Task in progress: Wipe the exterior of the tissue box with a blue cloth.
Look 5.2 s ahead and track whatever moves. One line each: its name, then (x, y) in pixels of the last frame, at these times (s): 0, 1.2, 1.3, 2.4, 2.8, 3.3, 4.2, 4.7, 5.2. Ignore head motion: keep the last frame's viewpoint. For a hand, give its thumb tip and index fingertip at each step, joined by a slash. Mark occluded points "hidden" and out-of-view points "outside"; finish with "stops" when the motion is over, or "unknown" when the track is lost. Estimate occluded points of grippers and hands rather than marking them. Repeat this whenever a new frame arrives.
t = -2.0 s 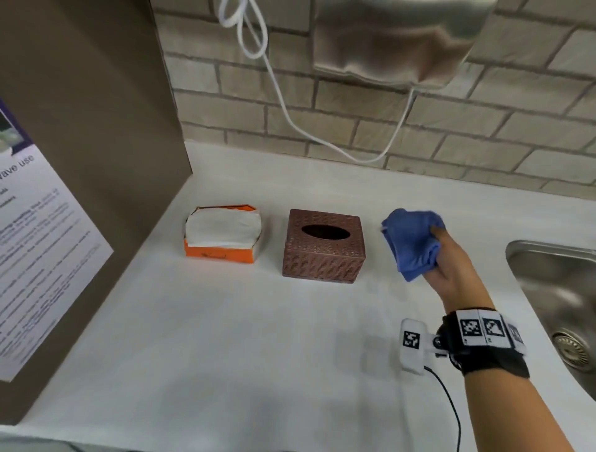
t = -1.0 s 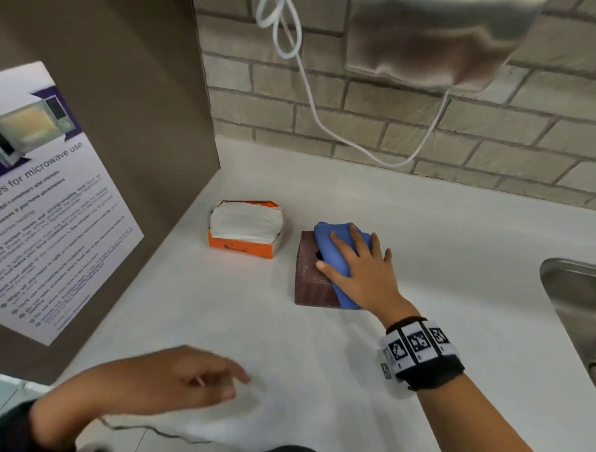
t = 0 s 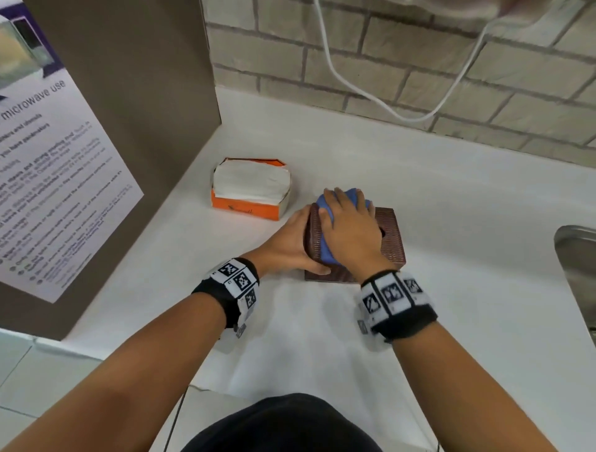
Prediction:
blue cloth: (337, 219) (382, 220) (352, 218) (326, 219) (371, 219) (333, 219) (425, 249) (326, 218) (332, 213)
left hand: (332, 271)/(327, 214) (331, 270)/(319, 205) (332, 262)/(318, 206) (333, 259)/(322, 212) (333, 269)/(318, 205) (331, 269)/(319, 213) (332, 270)/(319, 205) (330, 262)/(315, 207) (334, 258)/(315, 210)
right hand: (323, 210)/(329, 193) (363, 208)/(376, 194) (329, 217)/(338, 191) (312, 223)/(307, 205) (368, 195)/(360, 191) (319, 233)/(313, 208) (439, 210)/(421, 227) (320, 224)/(310, 210) (316, 213)/(307, 202)

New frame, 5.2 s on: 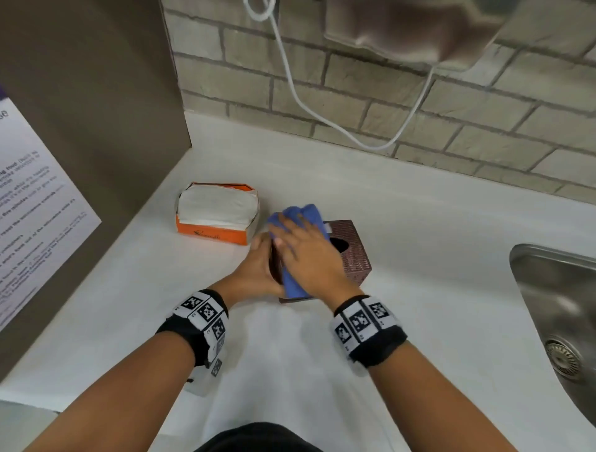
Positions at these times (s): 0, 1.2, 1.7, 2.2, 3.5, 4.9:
blue cloth: (298, 239) (313, 241) (381, 271) (354, 242) (294, 219) (390, 257)
brown woven tissue box: (321, 258) (322, 257) (327, 249) (315, 250) (321, 246) (312, 243)
flat brown tissue box lid: hidden hidden hidden (315, 269) (328, 266) (316, 260)
left hand: (301, 284)/(283, 235) (297, 287)/(281, 232) (303, 234)/(296, 221) (300, 273)/(288, 218) (300, 270)/(293, 225) (294, 269)/(281, 218)
right hand: (281, 239)/(273, 228) (295, 253)/(296, 232) (394, 222)/(341, 237) (361, 212)/(353, 223) (280, 221)/(280, 210) (430, 231)/(438, 264)

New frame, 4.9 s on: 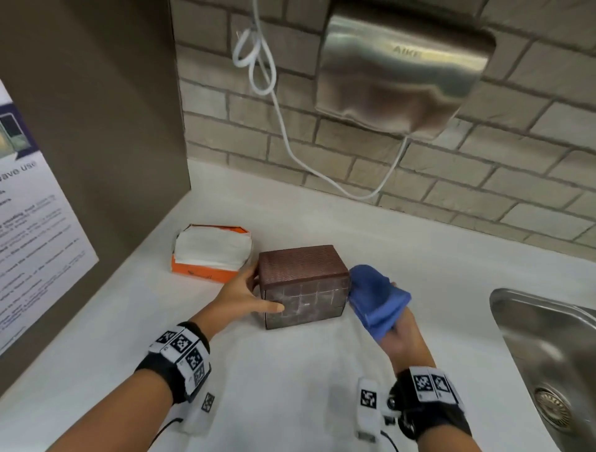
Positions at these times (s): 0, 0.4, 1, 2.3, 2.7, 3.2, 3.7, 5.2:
blue cloth: (376, 299) (342, 334) (370, 273) (301, 248) (331, 255) (329, 249) (380, 303) (317, 253)
brown woven tissue box: (303, 285) (317, 274) (309, 281) (316, 280) (313, 279) (314, 281) (298, 262) (302, 282)
flat brown tissue box lid: (305, 302) (319, 286) (310, 301) (315, 303) (315, 300) (313, 307) (304, 271) (301, 301)
left hand: (284, 311)/(274, 260) (292, 306)/(292, 271) (295, 295)/(293, 245) (286, 279)/(286, 275) (307, 295)/(295, 246) (308, 297)/(299, 251) (282, 265)/(274, 243) (287, 303)/(275, 256)
right hand: (412, 276)/(420, 307) (333, 296)/(320, 306) (361, 263)/(378, 230) (288, 252)/(293, 233) (334, 234)/(334, 227) (327, 246)/(324, 235) (376, 307)/(362, 291) (311, 252)/(306, 246)

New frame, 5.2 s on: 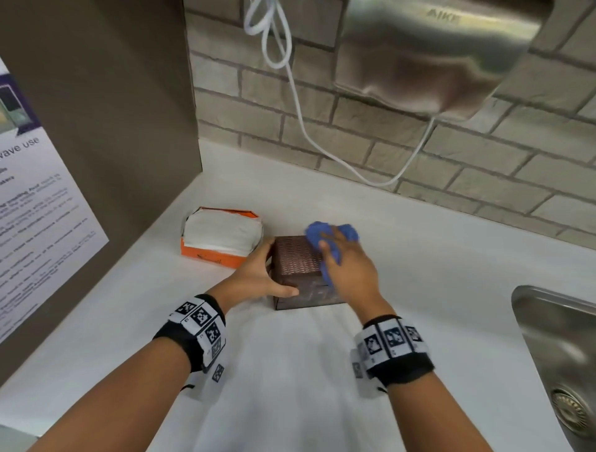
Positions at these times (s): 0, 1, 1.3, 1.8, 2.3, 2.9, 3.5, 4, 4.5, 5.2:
blue cloth: (329, 242) (348, 238) (292, 243) (375, 285) (368, 311) (364, 240) (316, 221) (287, 230) (293, 229) (358, 290)
brown woven tissue box: (312, 271) (316, 271) (323, 270) (309, 268) (323, 268) (312, 264) (316, 264) (319, 262) (320, 264) (321, 268)
flat brown tissue box lid: (310, 291) (316, 291) (338, 286) (313, 284) (327, 280) (312, 281) (307, 291) (315, 287) (312, 290) (321, 284)
left hand: (295, 292)/(286, 243) (300, 292)/(290, 241) (300, 283)/(292, 263) (283, 287)/(276, 242) (294, 296)/(292, 252) (301, 278)/(293, 230) (302, 283)/(292, 230) (294, 280)/(292, 246) (306, 278)/(295, 253) (305, 278)/(298, 232)
right hand: (323, 241)/(317, 234) (338, 240)/(337, 232) (274, 256)/(273, 247) (400, 260)/(352, 284) (368, 284)/(345, 286) (366, 224)/(359, 205) (292, 234)/(294, 212) (266, 253)/(264, 235) (273, 249)/(270, 235) (365, 255)/(344, 256)

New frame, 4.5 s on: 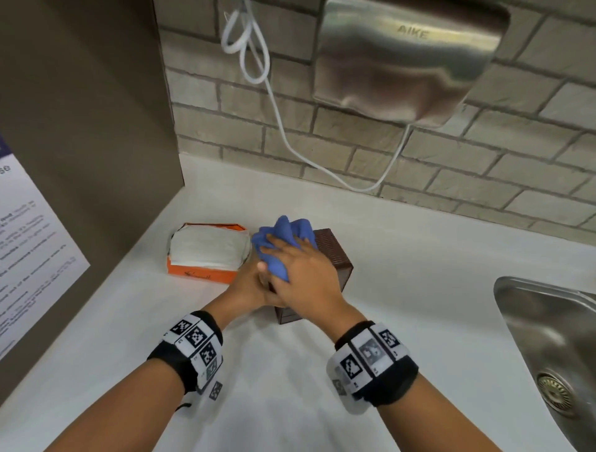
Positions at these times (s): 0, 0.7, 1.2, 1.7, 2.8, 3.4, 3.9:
blue cloth: (282, 240) (350, 296) (351, 301) (364, 265) (334, 265) (316, 273) (301, 285)
brown woven tissue box: (311, 273) (313, 277) (305, 262) (315, 283) (304, 282) stops
flat brown tissue box lid: (305, 300) (314, 293) (308, 257) (318, 273) (305, 270) (308, 274) (309, 275)
left hand: (298, 288)/(285, 264) (298, 289)/(287, 242) (282, 251)/(280, 251) (284, 270)/(281, 253) (277, 270)/(279, 262) (275, 269)/(279, 262) (283, 291)/(282, 265)
right hand: (264, 263)/(260, 248) (354, 261)/(334, 264) (343, 274)/(337, 264) (353, 253)/(347, 250) (324, 264)/(321, 248) (296, 289)/(299, 264) (293, 287)/(285, 271)

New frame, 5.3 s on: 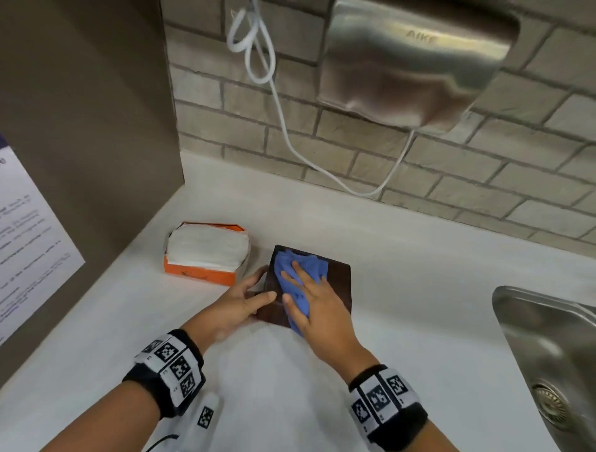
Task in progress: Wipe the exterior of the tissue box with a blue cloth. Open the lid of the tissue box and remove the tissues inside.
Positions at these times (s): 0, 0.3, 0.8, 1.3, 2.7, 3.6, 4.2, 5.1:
blue cloth: (299, 278) (334, 263) (341, 268) (356, 307) (374, 325) stops
brown woven tissue box: (305, 289) (307, 284) (307, 285) (305, 288) (298, 289) (303, 286) (296, 282) (303, 274)
flat brown tissue box lid: (309, 278) (309, 272) (310, 273) (307, 276) (300, 278) (304, 274) (315, 281) (321, 329)
left hand: (280, 294)/(275, 267) (281, 289)/(277, 264) (280, 286)/(275, 262) (275, 288)/(273, 265) (280, 326)/(262, 251) (279, 318)/(268, 246) (281, 307)/(262, 238) (279, 304)/(269, 250)
right hand: (283, 295)/(282, 266) (297, 268)/(311, 252) (307, 280)/(317, 261) (345, 302)/(349, 282) (321, 320)/(331, 244) (326, 315)/(312, 247) (353, 300)/(366, 272) (369, 318)/(341, 307)

